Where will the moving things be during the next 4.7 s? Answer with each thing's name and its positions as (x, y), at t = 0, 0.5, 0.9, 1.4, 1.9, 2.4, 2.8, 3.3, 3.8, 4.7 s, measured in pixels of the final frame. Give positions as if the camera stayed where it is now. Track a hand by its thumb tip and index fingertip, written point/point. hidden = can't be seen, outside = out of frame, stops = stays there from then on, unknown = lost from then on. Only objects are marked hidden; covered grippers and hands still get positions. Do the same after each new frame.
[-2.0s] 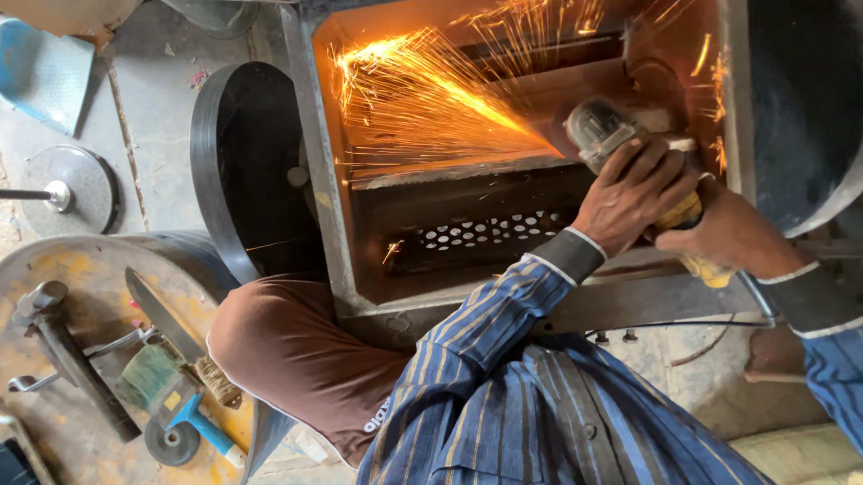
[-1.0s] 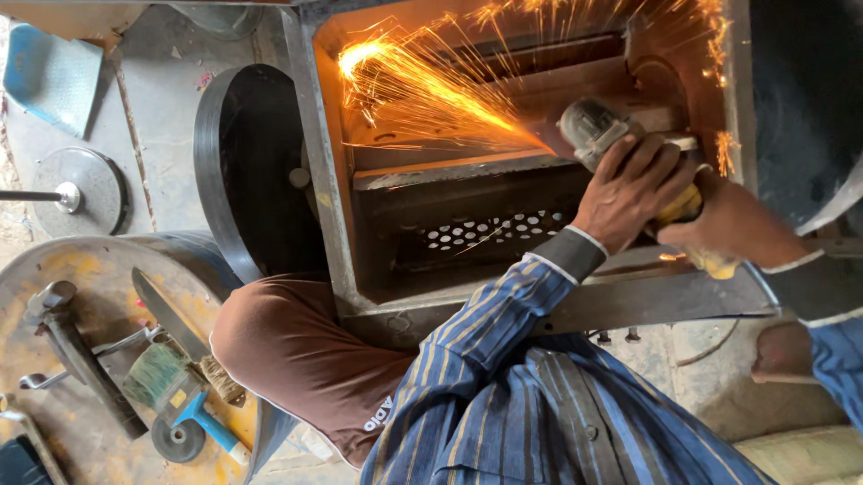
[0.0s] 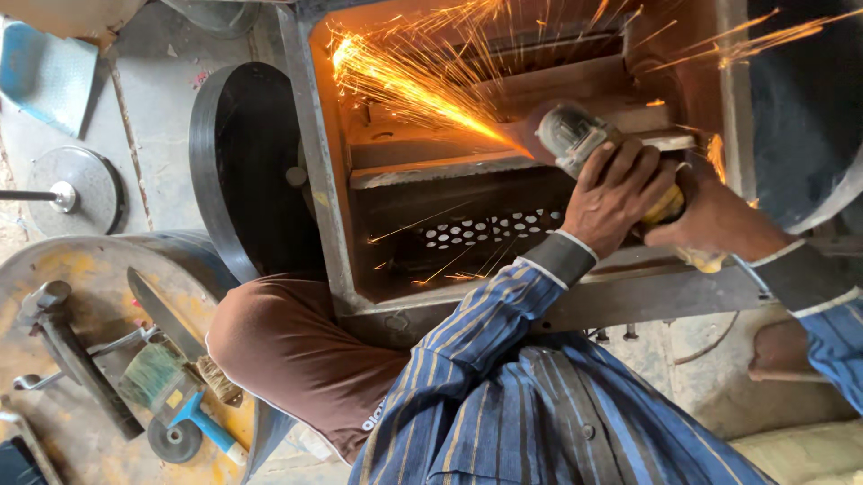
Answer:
right hand: (649, 238)/(660, 185) (657, 229)/(671, 182) (660, 240)/(675, 193) (655, 241)/(673, 201) (650, 235)/(675, 192) (644, 239)/(668, 196) (645, 244)/(665, 197) (650, 241)/(672, 194) (648, 241)/(668, 193) (644, 244)/(662, 195)

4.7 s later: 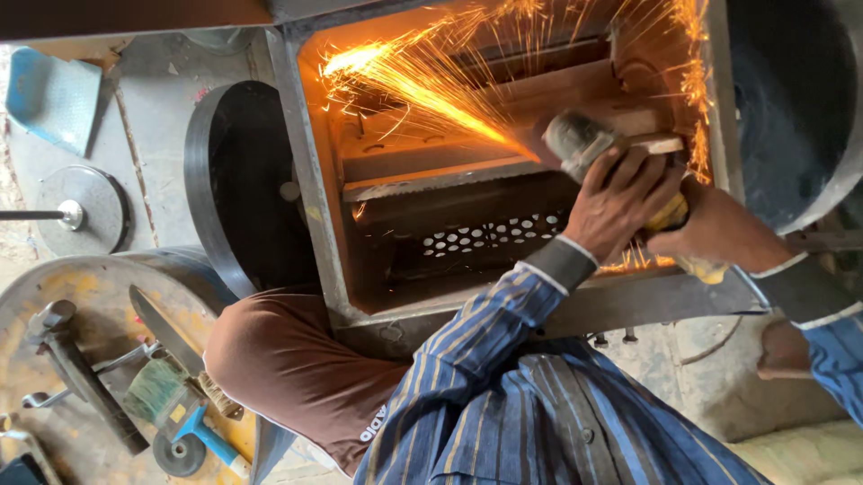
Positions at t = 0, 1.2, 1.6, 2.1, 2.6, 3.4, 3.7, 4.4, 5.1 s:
yellow angle grinder: (636, 195) (685, 188) (659, 191) (618, 196) (641, 194) (537, 188) (550, 197) (601, 205) (707, 204)
left hand: (647, 204)/(677, 169) (692, 198)/(734, 163) (669, 199)/(702, 166) (632, 204)/(662, 172) (653, 199)/(680, 173) (548, 188)/(559, 161) (559, 202)/(572, 174) (611, 210)/(632, 180) (727, 208)/(764, 183)
right hand: (651, 244)/(668, 194) (681, 236)/(699, 210) (658, 235)/(670, 209) (613, 236)/(620, 216) (651, 225)/(641, 215) (547, 215)/(546, 223) (555, 225)/(556, 235) (601, 236)/(595, 219) (706, 233)/(704, 230)

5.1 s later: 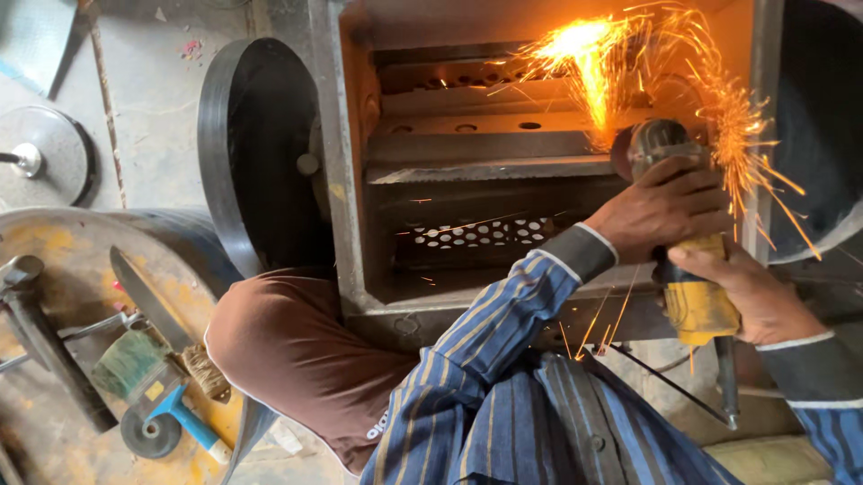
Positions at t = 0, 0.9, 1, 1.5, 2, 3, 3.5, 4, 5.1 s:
yellow angle grinder: (681, 229) (661, 224) (645, 225) (619, 220) (613, 223) (663, 223) (659, 225) stops
left hand: (699, 234)/(733, 215) (673, 232)/(703, 216) (659, 233)/(684, 214) (628, 234)/(655, 209) (622, 237)/(648, 209) (665, 241)/(708, 211) (666, 248)/(700, 214) (666, 246)/(703, 214) (661, 244)/(695, 214)
right hand: (677, 256)/(675, 252) (653, 260)/(658, 242) (642, 261)/(640, 240) (620, 263)/(616, 216) (617, 265)/(609, 226) (660, 266)/(661, 238) (659, 270)/(674, 239) (660, 270)/(668, 237) (657, 270)/(661, 231)

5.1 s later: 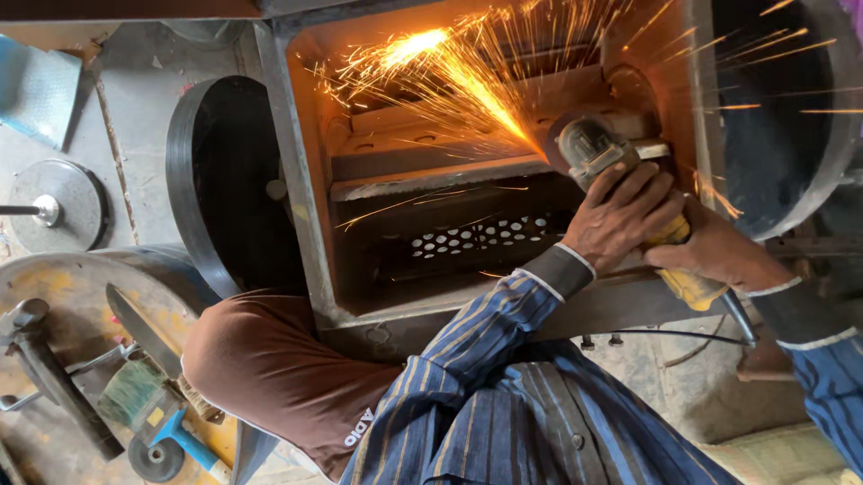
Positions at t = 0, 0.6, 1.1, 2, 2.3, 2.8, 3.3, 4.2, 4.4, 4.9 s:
left hand: (649, 229)/(679, 196) (654, 220)/(683, 191) (646, 234)/(682, 195) (646, 235)/(678, 192) (643, 227)/(674, 193) (639, 226)/(670, 192) (640, 222)/(674, 188) (634, 221)/(665, 188) stops
right hand: (650, 257)/(652, 216) (650, 252)/(657, 214) (653, 258)/(657, 220) (646, 254)/(645, 224) (645, 255)/(646, 219) (640, 253)/(642, 217) (638, 248)/(642, 211) (635, 248)/(633, 217) (632, 248)/(633, 210) (633, 250)/(637, 205)

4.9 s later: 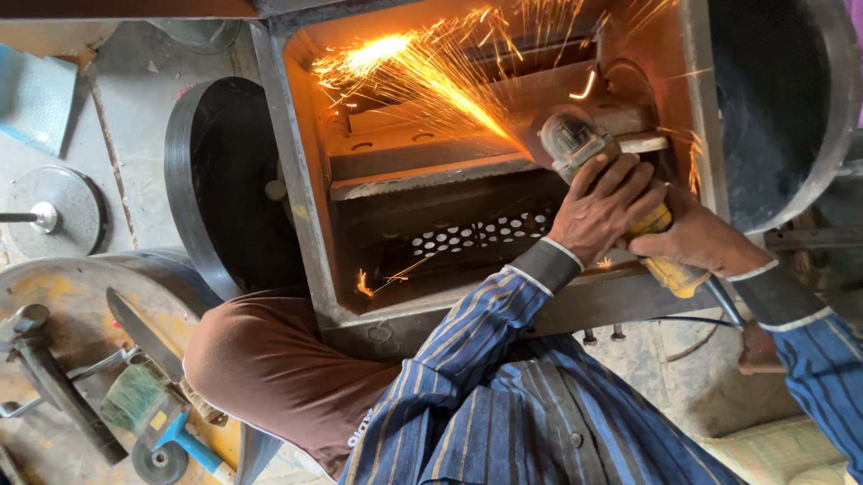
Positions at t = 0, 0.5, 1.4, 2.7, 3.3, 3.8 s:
yellow angle grinder: (623, 203) (625, 203) (653, 208) (656, 204) (649, 208) (626, 214)
left hand: (628, 220)/(659, 186) (623, 233)/(658, 187) (661, 218)/(691, 190) (660, 226)/(695, 189) (657, 223)/(688, 195) (636, 225)/(664, 196)
right hand: (632, 247)/(635, 203) (633, 248)/(632, 210) (652, 250)/(655, 217) (653, 246)/(656, 215) (647, 248)/(649, 221) (630, 256)/(634, 224)

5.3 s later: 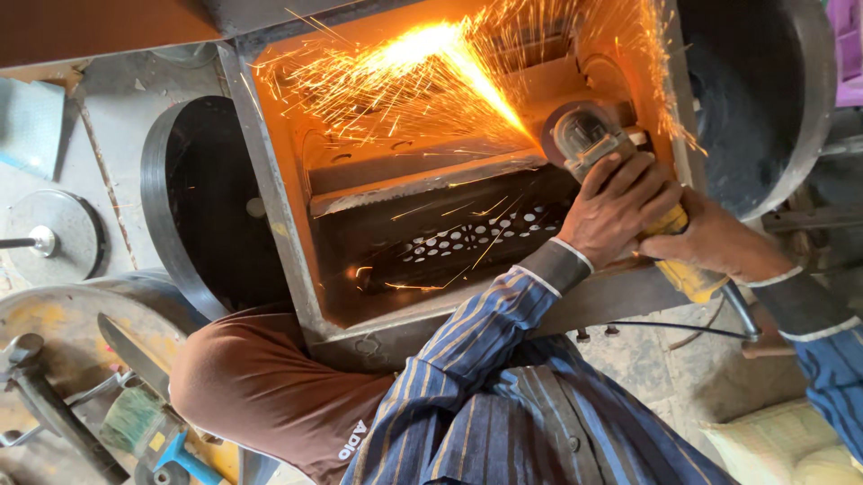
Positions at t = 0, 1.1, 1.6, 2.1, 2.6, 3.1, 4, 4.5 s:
yellow angle grinder: (636, 203) (633, 206) (628, 204) (655, 203) (648, 202) (646, 204) (639, 200) (642, 193)
left hand: (653, 224)/(675, 189) (633, 232)/(671, 188) (637, 241)/(668, 184) (663, 218)/(695, 186) (655, 216)/(684, 186) (648, 226)/(682, 188) (642, 223)/(677, 181) (647, 205)/(677, 176)

